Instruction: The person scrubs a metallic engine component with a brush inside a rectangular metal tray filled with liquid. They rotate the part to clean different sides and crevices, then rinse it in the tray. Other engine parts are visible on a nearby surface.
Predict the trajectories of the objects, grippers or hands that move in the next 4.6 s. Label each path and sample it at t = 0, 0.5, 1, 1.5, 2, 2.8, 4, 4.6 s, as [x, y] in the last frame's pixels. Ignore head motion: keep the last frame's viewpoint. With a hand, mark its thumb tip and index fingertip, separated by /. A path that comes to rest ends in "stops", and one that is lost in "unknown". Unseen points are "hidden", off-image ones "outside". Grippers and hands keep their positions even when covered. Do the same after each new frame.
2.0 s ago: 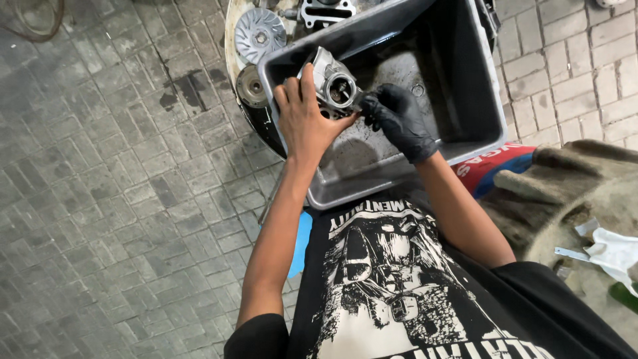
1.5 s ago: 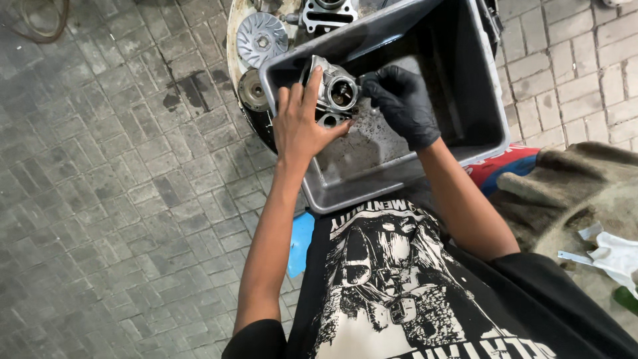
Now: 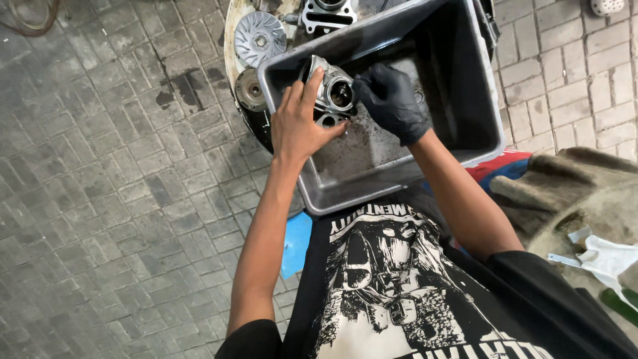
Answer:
small dark scrubbing brush: [359, 80] [356, 80] [357, 80] [358, 84] [366, 88] [390, 68] [378, 68] [365, 75]
right hand: [355, 84]/[360, 87] [353, 83]/[358, 87] [349, 86]/[352, 90] [351, 87]/[359, 92] [354, 90]/[360, 94] [388, 62]/[388, 69] [377, 69]/[384, 63] [363, 82]/[365, 84]

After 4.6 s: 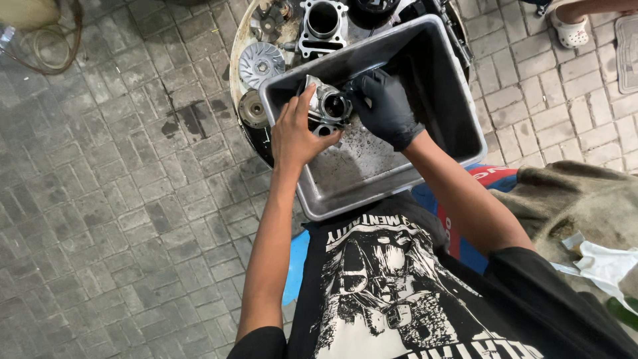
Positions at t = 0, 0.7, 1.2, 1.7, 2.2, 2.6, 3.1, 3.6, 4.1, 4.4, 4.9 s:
small dark scrubbing brush: [353, 88] [358, 118] [355, 105] [359, 89] [362, 117] [376, 120] [369, 128] [367, 126] [357, 123] [348, 130] [346, 98]
left hand: [340, 133]/[312, 84] [339, 136]/[314, 86] [340, 136]/[316, 86] [343, 139]/[317, 88] [345, 146]/[324, 94] [343, 138]/[320, 90] [346, 142]/[322, 92] [348, 138]/[321, 89] [322, 131]/[320, 91] [340, 140]/[317, 91] [346, 143]/[320, 90]
right hand: [351, 94]/[353, 95] [353, 116]/[360, 117] [350, 105]/[352, 102] [354, 95]/[356, 89] [359, 118]/[356, 116] [366, 118]/[367, 116] [360, 122]/[362, 120] [358, 119]/[359, 121] [341, 117]/[339, 118] [336, 124]/[335, 126] [332, 97]/[338, 91]

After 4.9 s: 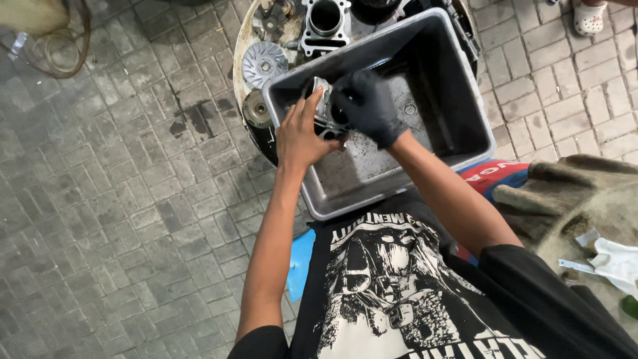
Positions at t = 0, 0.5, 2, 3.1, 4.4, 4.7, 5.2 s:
small dark scrubbing brush: [347, 96] [351, 85] [354, 100] [337, 105] [360, 117] [366, 113] [366, 107]
left hand: [348, 141]/[321, 88] [347, 139]/[320, 86] [342, 143]/[312, 85] [340, 146]/[316, 91] [347, 126]/[307, 78] [342, 129]/[311, 87] [339, 131]/[315, 82]
right hand: [333, 94]/[339, 89] [344, 89]/[349, 82] [342, 103]/[349, 94] [327, 116]/[331, 109] [357, 126]/[359, 113] [360, 113]/[366, 106] [354, 110]/[363, 108]

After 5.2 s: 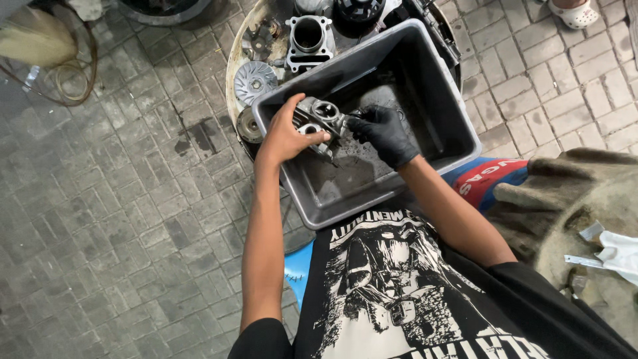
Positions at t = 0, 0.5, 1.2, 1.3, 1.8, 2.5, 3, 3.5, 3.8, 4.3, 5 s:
small dark scrubbing brush: [355, 116] [352, 114] [361, 119] [360, 118] [338, 118] [340, 108] [343, 112] [344, 104] [356, 119] [348, 119] [339, 110]
left hand: [329, 140]/[304, 96] [324, 122]/[310, 101] [316, 104]/[308, 94] [315, 104]/[310, 94] [308, 109]/[309, 99] stops
right hand: [344, 120]/[353, 118] [348, 112]/[351, 109] [352, 123]/[358, 119] [354, 122]/[358, 117] [333, 115]/[336, 111] [337, 108]/[339, 107] [337, 113]/[342, 113] [338, 104]/[343, 105] [348, 117]/[355, 119] [338, 117]/[342, 124] [336, 114]/[339, 110]

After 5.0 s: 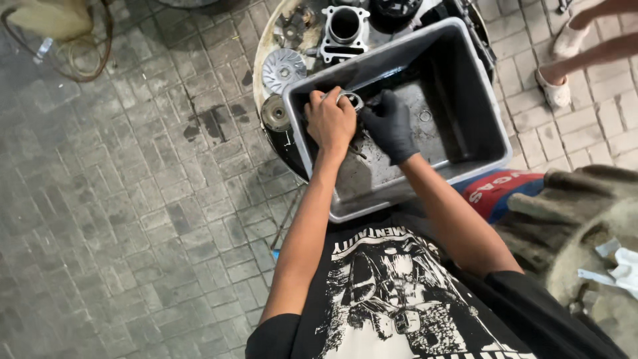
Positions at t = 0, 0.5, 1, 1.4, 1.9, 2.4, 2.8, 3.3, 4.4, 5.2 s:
silver metal cylinder head: [349, 116] [346, 115] [348, 115] [352, 113] [349, 112] [355, 115] [356, 114] [361, 115] stops
small dark scrubbing brush: [370, 104] [370, 97] [370, 96] [372, 91] [370, 93] [384, 107] [390, 109] [387, 114] [384, 120] [382, 126]
left hand: [341, 100]/[339, 91] [342, 100]/[339, 91] [344, 97]/[341, 90] [342, 97]/[341, 89] [341, 97]/[338, 88] [332, 95]/[341, 81] [330, 97]/[341, 84] [353, 90]/[358, 83] [376, 89]/[366, 92] [370, 89]/[360, 99]
right hand: [366, 107]/[369, 104] [370, 101]/[369, 101] [368, 102]/[368, 101] [368, 96]/[368, 94] [367, 96]/[370, 96] [383, 90]/[385, 97] [390, 95]/[390, 107] [378, 112]/[385, 105] [379, 118]/[384, 119] [374, 126]/[378, 130]

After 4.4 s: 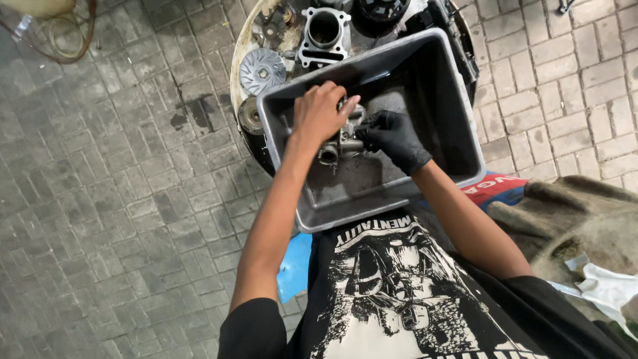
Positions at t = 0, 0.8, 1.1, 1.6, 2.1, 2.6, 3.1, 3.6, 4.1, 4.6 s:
left hand: [354, 100]/[345, 101] [346, 100]/[337, 110] [339, 100]/[331, 107] [335, 98]/[329, 106] [338, 100]/[331, 108] [335, 99]/[330, 106] [339, 99]/[333, 107] stops
right hand: [357, 129]/[363, 129] [351, 138]/[355, 142] [345, 135]/[349, 138] [351, 124]/[359, 127] [354, 122]/[362, 123] [346, 134]/[354, 134] [345, 134]/[352, 134] [344, 130]/[354, 128] [353, 122]/[364, 123] [346, 134]/[355, 136]

